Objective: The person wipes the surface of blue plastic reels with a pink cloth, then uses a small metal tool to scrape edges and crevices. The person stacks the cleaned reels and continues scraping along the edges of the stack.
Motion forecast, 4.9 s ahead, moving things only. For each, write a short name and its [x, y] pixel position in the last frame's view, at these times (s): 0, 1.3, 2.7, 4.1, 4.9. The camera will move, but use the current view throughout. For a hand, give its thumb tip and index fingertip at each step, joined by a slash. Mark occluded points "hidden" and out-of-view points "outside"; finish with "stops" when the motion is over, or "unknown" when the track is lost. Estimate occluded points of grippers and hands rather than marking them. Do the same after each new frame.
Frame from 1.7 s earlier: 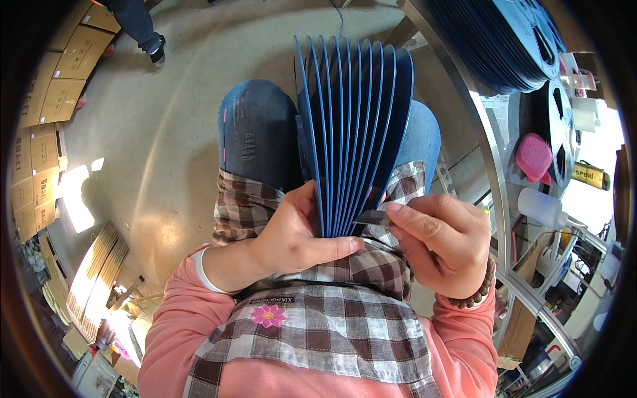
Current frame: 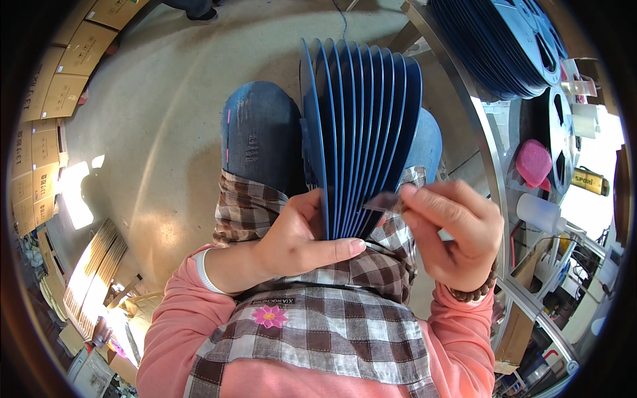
small metal scraper blade: [390, 203] [384, 221] [373, 224] [382, 226] [384, 213]
left hand: [355, 245]/[369, 193] [356, 249]/[370, 202] [359, 247]/[373, 197] [359, 249]/[373, 202] [360, 254]/[373, 207]
right hand: [407, 212]/[408, 189] [403, 224]/[396, 206] [390, 232]/[383, 213] [387, 237]/[373, 218] [398, 219]/[396, 201]

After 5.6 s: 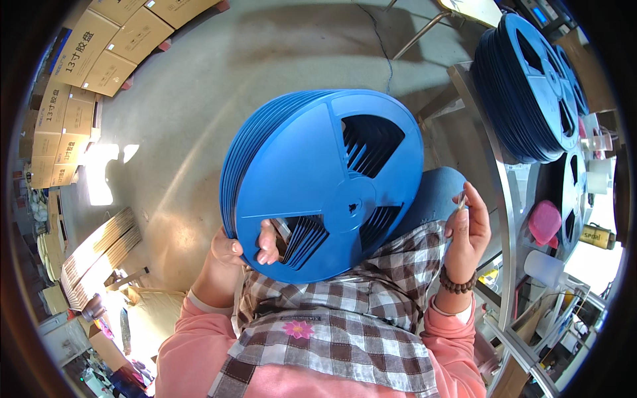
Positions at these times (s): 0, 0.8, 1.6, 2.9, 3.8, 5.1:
stack of blue plastic reels: [323, 186] [313, 187] [312, 188] [305, 217] [288, 202] [300, 185]
small metal scraper blade: [462, 201] hidden [445, 186] [467, 271] [435, 251] [423, 201]
left hand: [231, 250]/[266, 220] [235, 272]/[239, 256] [231, 267]/[231, 255] [227, 211]/[239, 194] [230, 211]/[245, 198] [240, 210]/[263, 198]
right hand: [455, 211]/[466, 185] [416, 190]/[400, 181] [417, 214]/[416, 186] [407, 299]/[432, 259] [375, 285]/[390, 236] [387, 250]/[399, 141]

